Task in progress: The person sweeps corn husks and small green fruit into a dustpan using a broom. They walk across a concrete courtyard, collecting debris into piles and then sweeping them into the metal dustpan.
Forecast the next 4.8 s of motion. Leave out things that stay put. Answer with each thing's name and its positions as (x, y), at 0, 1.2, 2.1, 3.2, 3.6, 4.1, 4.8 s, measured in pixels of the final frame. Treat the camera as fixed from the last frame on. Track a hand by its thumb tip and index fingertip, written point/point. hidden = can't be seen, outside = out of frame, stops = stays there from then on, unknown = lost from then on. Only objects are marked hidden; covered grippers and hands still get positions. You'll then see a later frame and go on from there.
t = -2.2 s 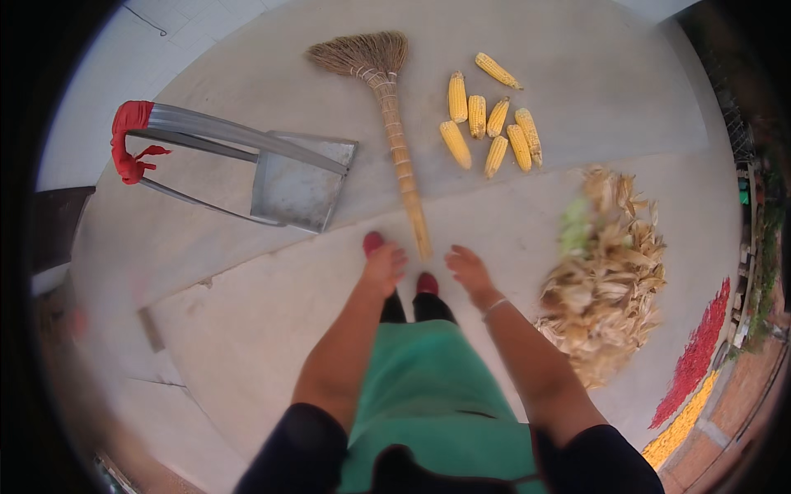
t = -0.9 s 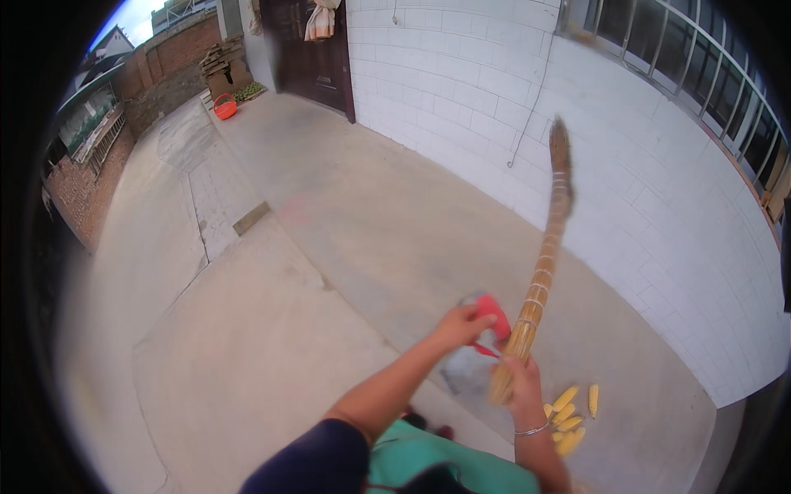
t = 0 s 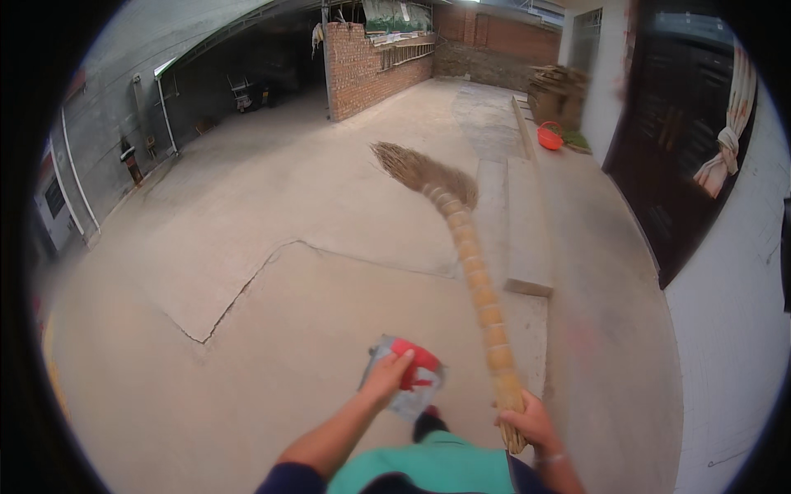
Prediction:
straw broom: (471, 259) (452, 122) (460, 105) (478, 99) (478, 103) (482, 112) (483, 102)
metal dustpan with red-wrapped handle: (408, 377) (407, 167) (427, 123) (451, 107) (460, 116) (466, 120) (469, 112)
left hand: (410, 357)/(417, 369) (396, 117)/(400, 122) (419, 91)/(420, 94) (448, 83)/(448, 85) (460, 94)/(459, 97) (467, 101)/(466, 103) (470, 93)/(470, 95)
right hand: (502, 418)/(501, 403) (453, 128)/(454, 131) (455, 103)/(456, 105) (472, 92)/(472, 94) (473, 95)/(474, 97) (479, 105)/(481, 107) (484, 94)/(486, 97)

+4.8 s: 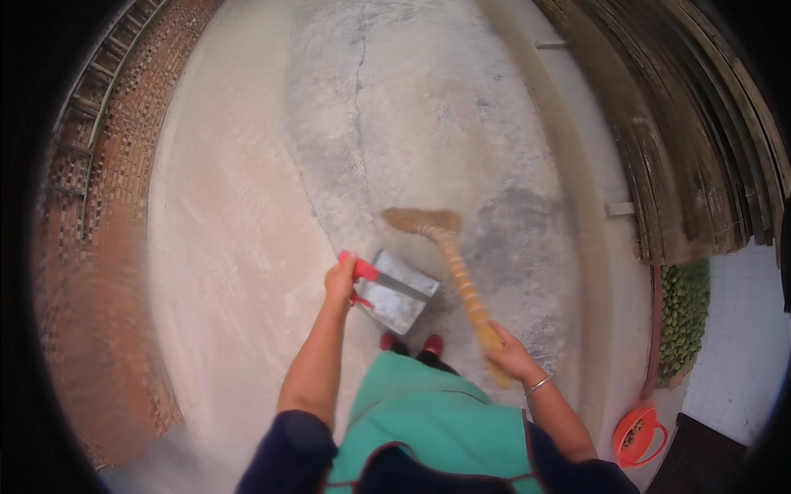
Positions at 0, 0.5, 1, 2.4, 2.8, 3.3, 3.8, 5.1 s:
straw broom: (457, 269) (398, 68) (374, 3) outside outside outside outside outside
metal dustpan with red-wrapped handle: (393, 290) (332, 94) (291, 44) outside outside outside outside outside
left hand: (352, 255)/(359, 270) (303, 87)/(310, 100) (259, 41)/(262, 47) outside outside outside outside outside
right hand: (487, 353)/(492, 321) (430, 126)/(442, 111) (383, 22)/(395, 22) outside outside outside outside outside

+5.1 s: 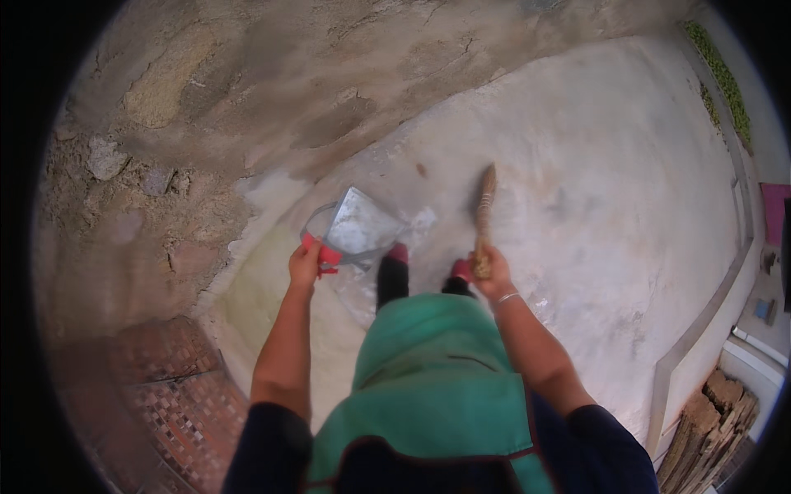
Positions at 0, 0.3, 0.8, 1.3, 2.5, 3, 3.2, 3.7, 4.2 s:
straw broom: (483, 216) (419, 187) (382, 207) (538, 153) (666, 60) (667, 59) (681, 51) (670, 51) (708, 81)
metal dustpan with red-wrapped handle: (358, 227) (345, 194) (339, 186) (417, 153) (623, 37) (635, 39) (644, 36) (648, 32) (676, 44)
left hand: (320, 240)/(324, 249) (319, 198)/(322, 205) (335, 193)/(337, 200) (397, 131)/(397, 139) (617, 28)/(613, 31) (629, 29)/(625, 32) (637, 25)/(633, 28) (643, 23)/(640, 26) (672, 33)/(668, 35)
right hand: (489, 247)/(481, 248) (447, 237)/(442, 232) (405, 258)/(413, 248) (537, 231)/(539, 221) (665, 73)/(662, 82) (685, 85)/(678, 86) (687, 68)/(683, 72) (685, 72)/(679, 71) (715, 95)/(711, 99)

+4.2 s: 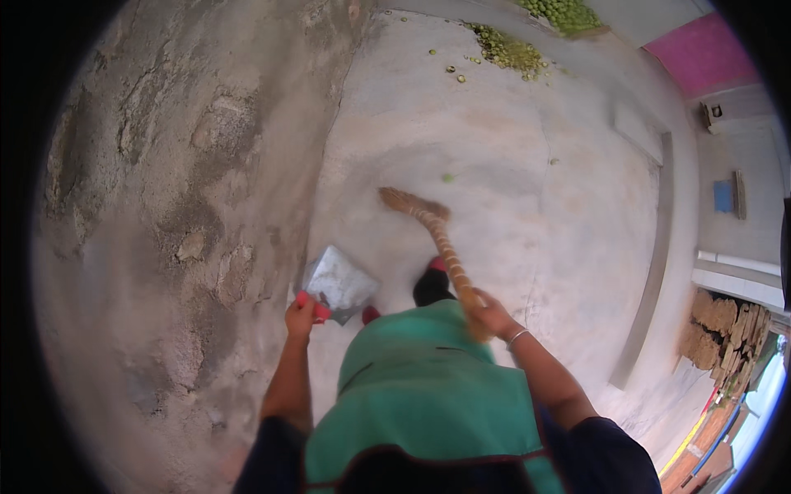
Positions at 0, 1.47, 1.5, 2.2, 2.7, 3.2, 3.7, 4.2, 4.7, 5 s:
straw broom: (446, 251) (422, 193) (422, 193) (424, 191) (435, 157) (434, 107) (469, 52) (452, 15) outside outside
metal dustpan with red-wrapped handle: (337, 285) (387, 135) (388, 132) (386, 115) (380, 124) (373, 122) (379, 116) (404, 60) (396, 16) outside
left hand: (312, 295)/(314, 299) (360, 123)/(349, 136) (361, 121)/(351, 136) (357, 142)/(357, 146) (365, 141)/(364, 147) (341, 146)/(340, 153) (339, 134)/(337, 143) (347, 58)/(348, 67) (368, 27)/(367, 30) (384, 4)/(380, 6)
right hand: (468, 312)/(471, 291) (450, 174)/(450, 180) (449, 169)/(449, 175) (429, 235)/(433, 246) (446, 178)/(447, 191) (453, 127)/(452, 140) (496, 57)/(492, 63) (474, 20)/(469, 23) outside outside

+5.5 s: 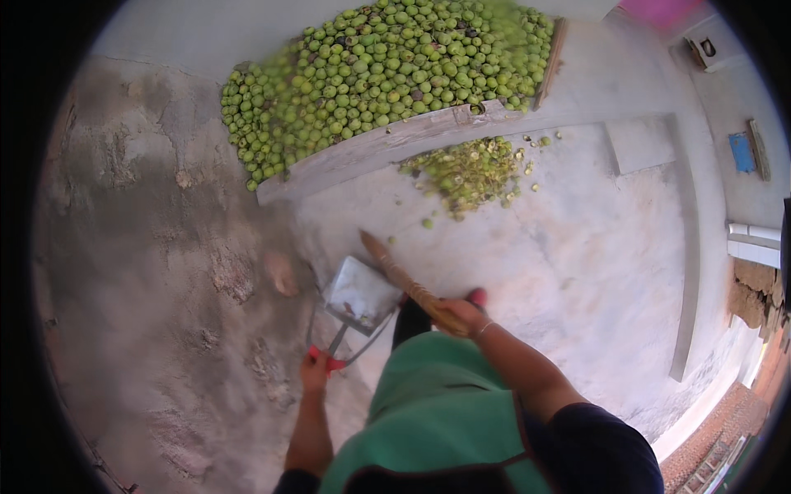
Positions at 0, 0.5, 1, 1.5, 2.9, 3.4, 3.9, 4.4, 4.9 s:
straw broom: (405, 282) (407, 248) (506, 237) (596, 311) (642, 184) (649, 106) (634, 188) (550, 193) (540, 196)
metal dustpan with red-wrapped handle: (360, 299) (372, 298) (392, 280) (406, 268) (483, 212) (496, 209) (475, 220) (417, 222) (377, 206)
left hand: (325, 351)/(326, 354) (337, 348)/(337, 349) (352, 336)/(352, 337) (401, 280)/(397, 285) (516, 203)/(509, 209) (529, 219)/(522, 225) (495, 219)/(488, 226) (377, 229)/(376, 235) (361, 190)/(354, 197)
right hand: (442, 300)/(434, 304) (474, 282)/(451, 282) (540, 280)/(521, 278) (590, 348)/(584, 339) (660, 227)/(654, 221) (643, 136)/(643, 127) (652, 236)/(646, 227) (545, 232)/(556, 218) (538, 234)/(545, 227)

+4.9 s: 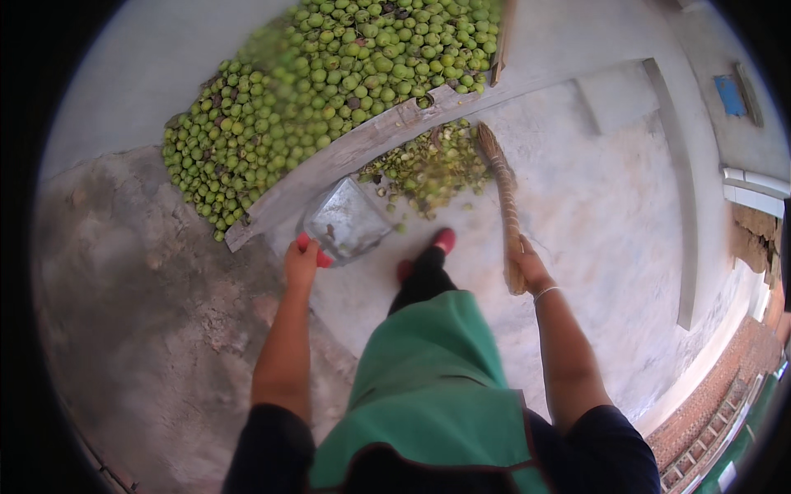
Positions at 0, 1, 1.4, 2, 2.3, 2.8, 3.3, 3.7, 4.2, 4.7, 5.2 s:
straw broom: (509, 204) (505, 196) (495, 196) (500, 203) (493, 208) (460, 205) (466, 201) (484, 209) (492, 181) (471, 202) (483, 203)
metal dustpan with red-wrapped handle: (345, 224) (339, 226) (355, 216) (397, 202) (396, 204) (396, 204) (396, 204) (396, 204) (392, 205) (393, 201) (400, 196)
small green fruit: hidden hidden hidden hidden hidden (412, 150) (432, 123) hidden hidden hidden hidden
pile of green fruit husks: (433, 167) (433, 167) (433, 167) (433, 167) (433, 167) (433, 167) (433, 167) (433, 167) (433, 167) (424, 175) (413, 180)
left hand: (314, 241)/(310, 247) (326, 229)/(318, 234) (348, 209)/(338, 216) (395, 196)/(382, 201) (397, 157)/(389, 149) (411, 158)/(405, 146) (432, 127)/(429, 111) (370, 139)/(361, 135) (391, 183)/(390, 179) (385, 182)/(384, 181) (383, 179)/(383, 178)
right hand: (508, 253)/(518, 236) (500, 246)/(512, 234) (476, 246)/(500, 228) (487, 261)/(507, 243) (481, 258)/(481, 255) (424, 245)/(423, 247) (438, 235)/(440, 234) (476, 213)/(495, 210) (494, 196)/(503, 191) (477, 214)/(484, 208) (497, 229)/(504, 207)

